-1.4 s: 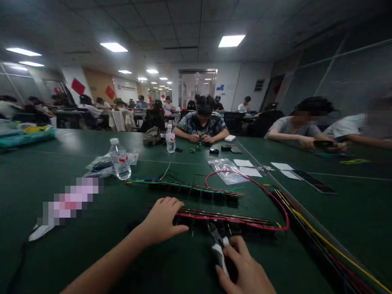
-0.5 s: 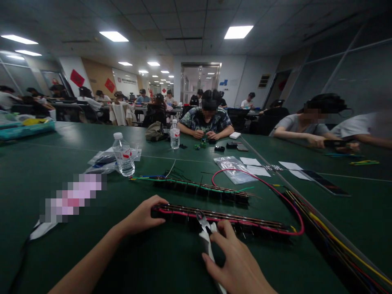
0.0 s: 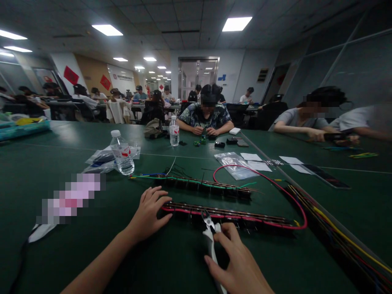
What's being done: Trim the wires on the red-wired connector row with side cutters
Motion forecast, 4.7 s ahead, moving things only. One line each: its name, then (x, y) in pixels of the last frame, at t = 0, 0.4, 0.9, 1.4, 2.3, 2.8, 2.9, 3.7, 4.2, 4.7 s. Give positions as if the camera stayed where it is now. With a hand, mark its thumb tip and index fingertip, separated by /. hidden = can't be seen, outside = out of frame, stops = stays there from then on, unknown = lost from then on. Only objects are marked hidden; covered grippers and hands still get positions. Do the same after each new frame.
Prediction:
left hand: (167, 212)/(172, 200) (155, 200)/(153, 177) (161, 204)/(161, 180) (164, 207)/(166, 185) (162, 197)/(160, 184) (164, 206)/(162, 186) (164, 207)/(162, 186) (165, 203)/(164, 188) (165, 203)/(165, 191) (164, 201)/(163, 191)

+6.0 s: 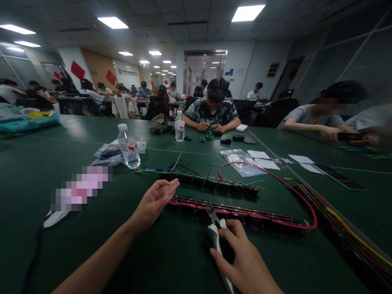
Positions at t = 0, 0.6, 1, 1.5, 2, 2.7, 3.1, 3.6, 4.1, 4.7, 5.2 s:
white-handled side cutters: (216, 225) (216, 226) (217, 226) (217, 225) (217, 225) (199, 218) (198, 220) (196, 223) stops
left hand: (172, 195)/(170, 185) (172, 194)/(168, 186) (171, 193)/(168, 185) (174, 197)/(179, 194) (181, 205)/(185, 207) (183, 204)/(187, 205) (185, 204)/(185, 209) (186, 208)/(186, 212) stops
right hand: (215, 246)/(214, 234) (214, 246)/(214, 235) (214, 247)/(214, 235) (215, 246)/(215, 235) (216, 250)/(215, 235) (200, 248)/(198, 229) (200, 251)/(198, 230) (200, 255)/(196, 232) (201, 253)/(196, 233) (203, 248)/(197, 232) (202, 253)/(197, 232)

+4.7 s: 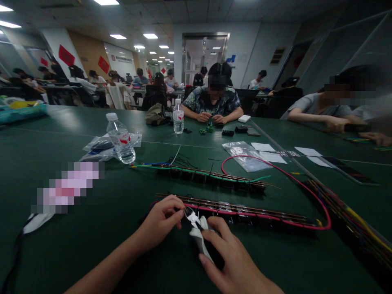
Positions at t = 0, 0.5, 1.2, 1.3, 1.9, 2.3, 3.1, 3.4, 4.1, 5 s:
right hand: (205, 256)/(198, 237) (204, 261)/(198, 237) (213, 268)/(196, 234) (215, 265)/(198, 231) (215, 254)/(201, 232) (215, 254)/(201, 229) (214, 249)/(201, 231) (215, 249)/(202, 233) (209, 243)/(203, 234) (217, 246)/(204, 231)

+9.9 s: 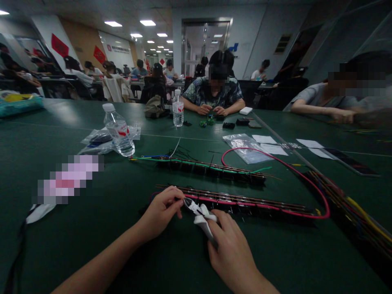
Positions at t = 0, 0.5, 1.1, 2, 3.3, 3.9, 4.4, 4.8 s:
white-handled side cutters: (200, 215) (200, 215) (202, 215) (201, 214) (194, 209) (196, 211) stops
right hand: (218, 238)/(202, 220) (217, 234)/(204, 224) (217, 234)/(205, 227) (217, 236)/(203, 220) (209, 241)/(192, 212) (213, 240)/(195, 214) (214, 239)/(197, 218) (215, 238)/(198, 220)

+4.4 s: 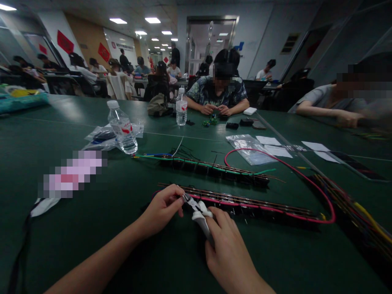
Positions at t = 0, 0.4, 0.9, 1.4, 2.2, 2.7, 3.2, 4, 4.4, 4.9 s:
right hand: (215, 240)/(199, 218) (216, 238)/(200, 220) (216, 238)/(200, 219) (212, 236)/(200, 223) (203, 226)/(200, 223) (203, 227)/(200, 224) (204, 227)/(201, 225) (211, 234)/(201, 221) stops

